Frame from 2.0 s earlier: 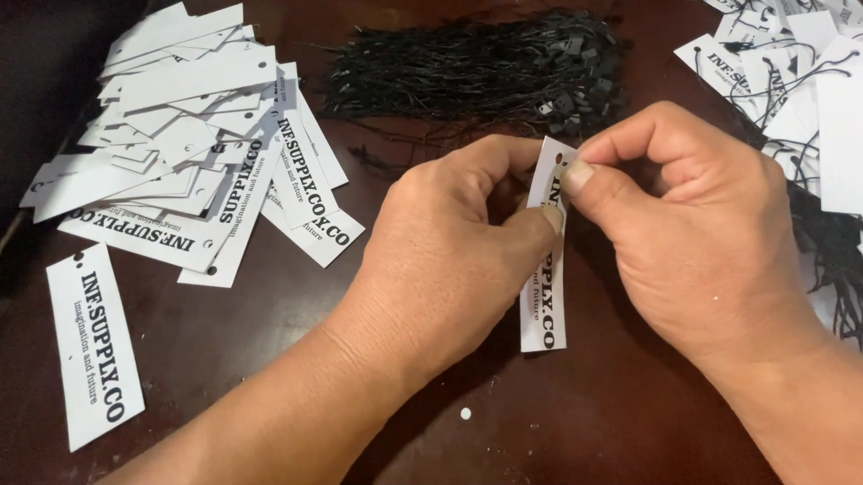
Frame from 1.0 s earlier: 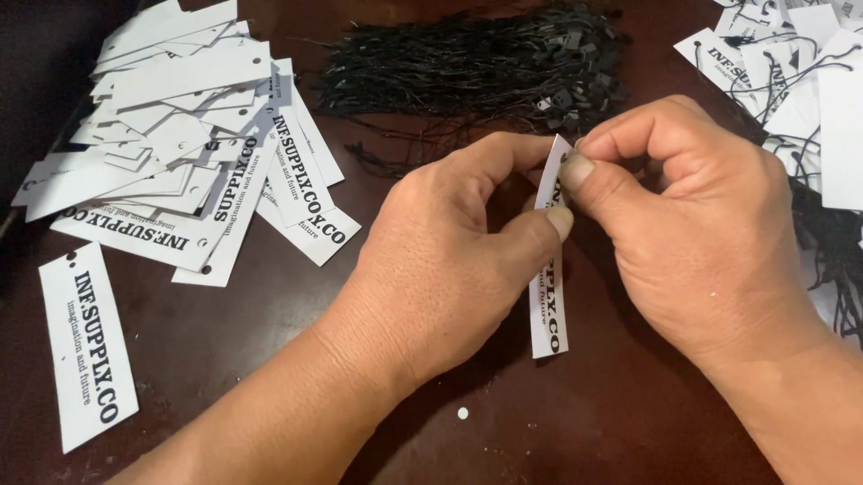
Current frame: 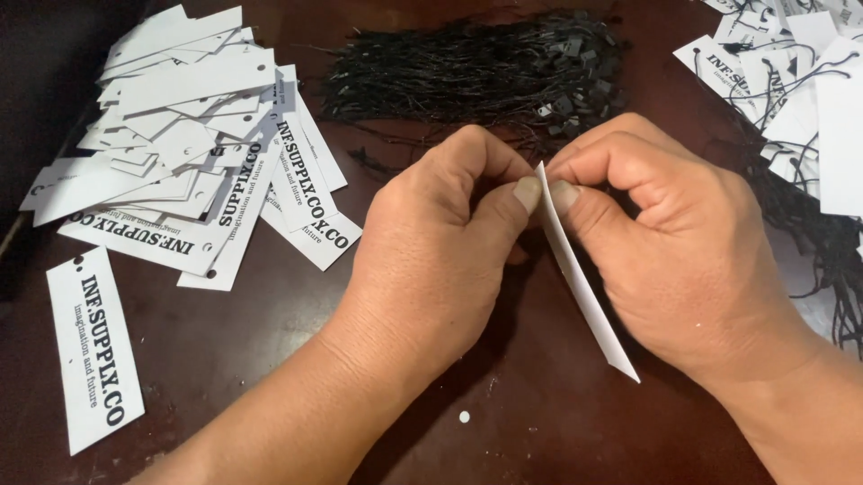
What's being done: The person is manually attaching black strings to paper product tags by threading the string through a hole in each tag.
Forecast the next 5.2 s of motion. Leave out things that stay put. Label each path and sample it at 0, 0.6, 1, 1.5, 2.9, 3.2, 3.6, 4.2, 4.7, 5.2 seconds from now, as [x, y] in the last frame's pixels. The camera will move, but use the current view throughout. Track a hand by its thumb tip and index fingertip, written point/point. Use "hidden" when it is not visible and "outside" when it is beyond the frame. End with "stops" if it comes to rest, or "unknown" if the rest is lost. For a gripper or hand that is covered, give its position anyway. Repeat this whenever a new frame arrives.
white paper tag: [583, 276] [597, 297] [594, 294] [589, 218] [715, 169] [752, 172] [805, 178] [847, 172] [845, 144] [833, 163]
black tag string: hidden hidden hidden [550, 158] [666, 117] [705, 120] [756, 121] [791, 127] [790, 108] [783, 117]
left hand: [525, 192]/[529, 203] [530, 193]/[518, 214] [521, 185]/[504, 213] [503, 172]/[492, 201] [502, 188]/[495, 216] [524, 199]/[505, 229] [528, 206]/[509, 236] [559, 246]/[539, 255] [561, 245]/[538, 253] [477, 166]/[470, 188]
right hand: [554, 187]/[548, 203] [571, 185]/[553, 222] [563, 212]/[557, 224] [601, 157]/[592, 147] [747, 150]/[764, 107] [794, 146]/[800, 108] [848, 156]/[857, 123] outside [828, 164]/outside [731, 169]/[702, 157]

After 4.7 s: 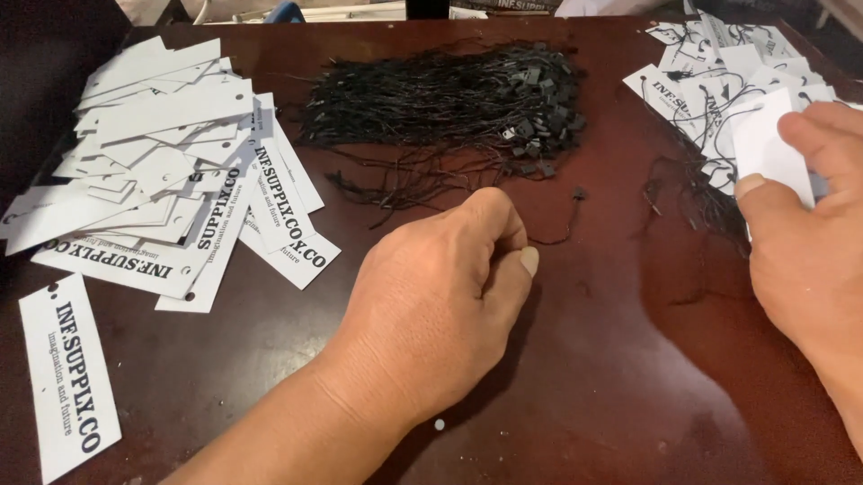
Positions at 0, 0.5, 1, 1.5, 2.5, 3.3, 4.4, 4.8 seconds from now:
white paper tag: [769, 159] [757, 176] stops
black tag string: [550, 242] [550, 242] [550, 242] [550, 242] [550, 242] [550, 242] [526, 251] [531, 253]
left hand: [523, 256]/[503, 264] [441, 185]/[436, 206] [415, 182]/[420, 194] [426, 192]/[428, 209] [440, 197]/[436, 220] stops
right hand: [757, 177]/[786, 124] [671, 183]/[646, 173] [594, 199]/[567, 178] [598, 204]/[564, 192] [585, 213]/[590, 222] [583, 211]/[586, 227] [580, 214]/[581, 217] [592, 209]/[588, 220]

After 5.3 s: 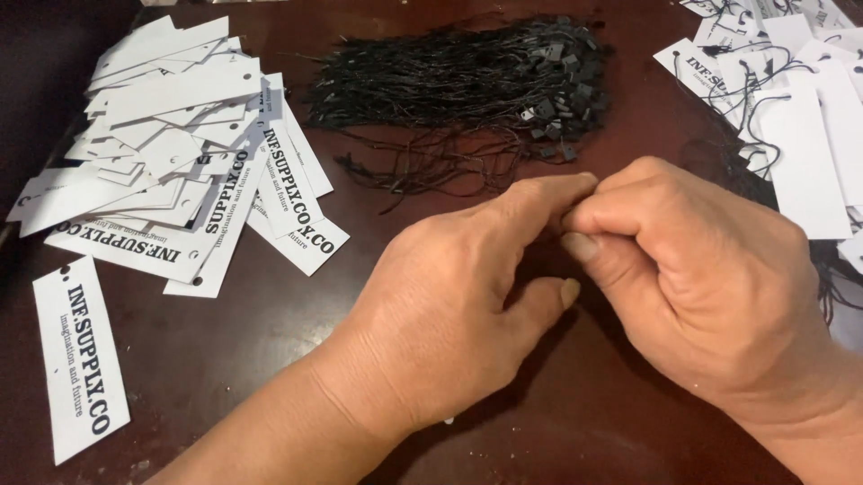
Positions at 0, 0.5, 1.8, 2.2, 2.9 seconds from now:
black tag string: [560, 212] [574, 168] [638, 196] [568, 186] [562, 249]
left hand: [562, 290]/[579, 183] [477, 193]/[482, 201] [469, 191]/[474, 197] [479, 199]/[499, 176] [552, 234]/[564, 153]
right hand: [581, 219]/[584, 226] [663, 154]/[657, 150] [675, 145]/[652, 165] [640, 171]/[636, 183] [549, 242]/[568, 248]

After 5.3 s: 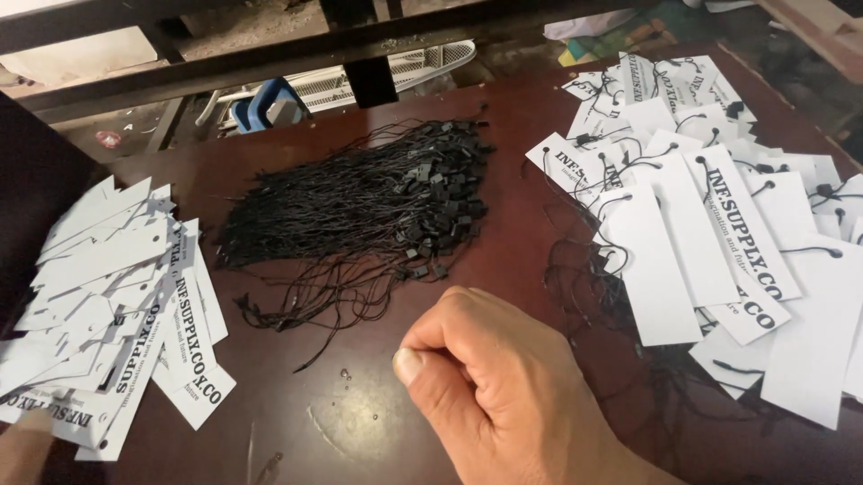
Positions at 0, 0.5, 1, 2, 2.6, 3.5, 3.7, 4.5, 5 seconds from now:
white paper tag: [102, 257] [136, 247] [149, 261] [389, 321] [428, 300] [423, 313] [423, 317] [430, 400] [434, 409]
right hand: [409, 348]/[422, 375] [407, 342]/[417, 371] [401, 347]/[415, 374] [434, 324]/[439, 329] [491, 274]/[488, 281] [497, 267]/[493, 278] [503, 266]/[499, 273] [465, 304]/[463, 320] [480, 305]/[458, 313]

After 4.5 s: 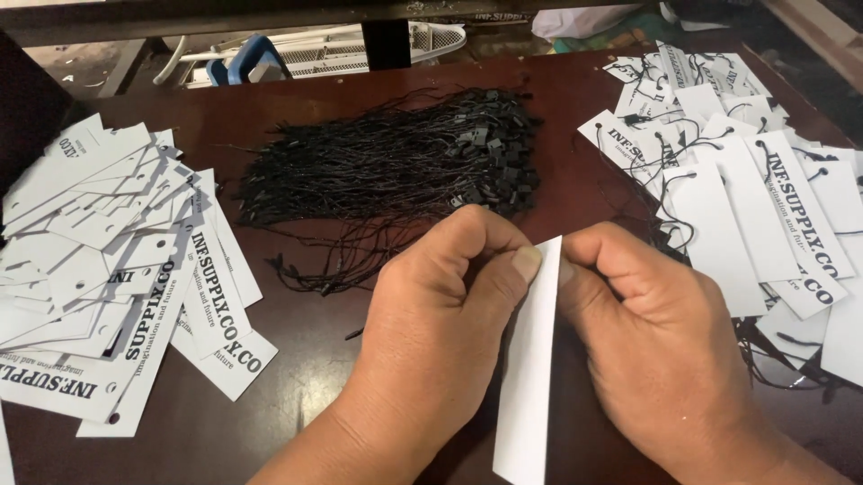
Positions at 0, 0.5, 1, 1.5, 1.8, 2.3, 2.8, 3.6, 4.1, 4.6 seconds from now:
white paper tag: [530, 361] [541, 368] [570, 296] [604, 269] [675, 236] [731, 208] [715, 221] stops
black tag string: hidden hidden [554, 215] [538, 197] [639, 164] [706, 188] [668, 197] [678, 181] stops
left hand: [525, 260]/[525, 276] [539, 264]/[513, 275] [423, 181]/[433, 211] [335, 161]/[316, 186] [407, 183]/[393, 178] [517, 279]/[535, 271] [262, 220]/[253, 215] [160, 263]/[147, 232] [159, 264]/[147, 238] [160, 266]/[146, 239]
right hand: [552, 266]/[544, 284] [567, 269]/[539, 277] [578, 256]/[574, 257] [619, 233]/[619, 202] [679, 227]/[682, 187] [737, 225]/[739, 177] [681, 222]/[670, 183] [507, 266]/[488, 241] [512, 266]/[499, 241] [518, 263]/[510, 254]

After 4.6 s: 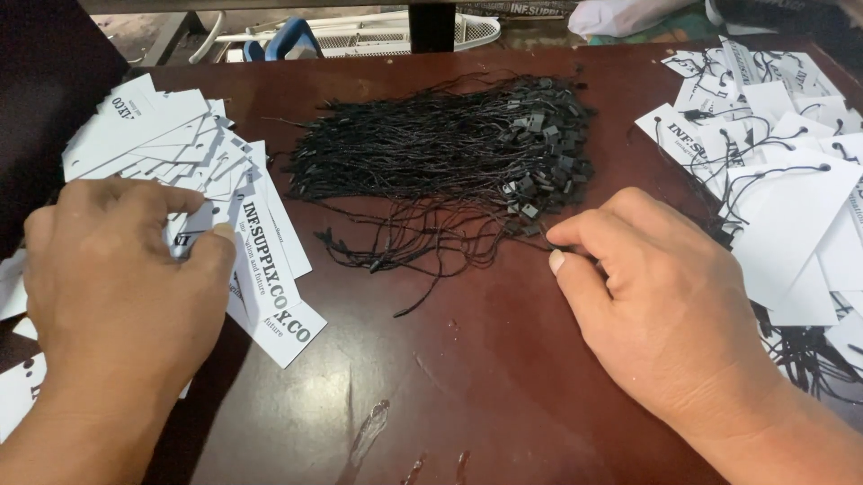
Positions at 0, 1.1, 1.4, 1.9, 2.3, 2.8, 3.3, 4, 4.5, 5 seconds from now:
black tag string: [531, 242] [547, 226] [547, 217] [553, 215] [555, 214] [569, 226] [570, 214] [552, 232] [566, 212] [543, 260]
white paper tag: [18, 393] [18, 392] [16, 395] [57, 401] [158, 425] stops
left hand: [211, 234]/[198, 207] [213, 232]/[201, 208] [209, 237]/[200, 203] [253, 217]/[249, 185] [452, 294]/[447, 277] [518, 274]/[544, 185] [493, 229]/[491, 234] [512, 240]/[510, 248] [465, 228]/[492, 216] [547, 273]/[542, 194]
right hand: [571, 255]/[563, 245] [599, 239]/[596, 243] [603, 234]/[574, 223] [598, 237]/[589, 225] [598, 238]/[586, 222] [606, 236]/[574, 222] [641, 222]/[613, 209] [579, 233]/[567, 238] [644, 213]/[611, 223] [559, 273]/[546, 261]

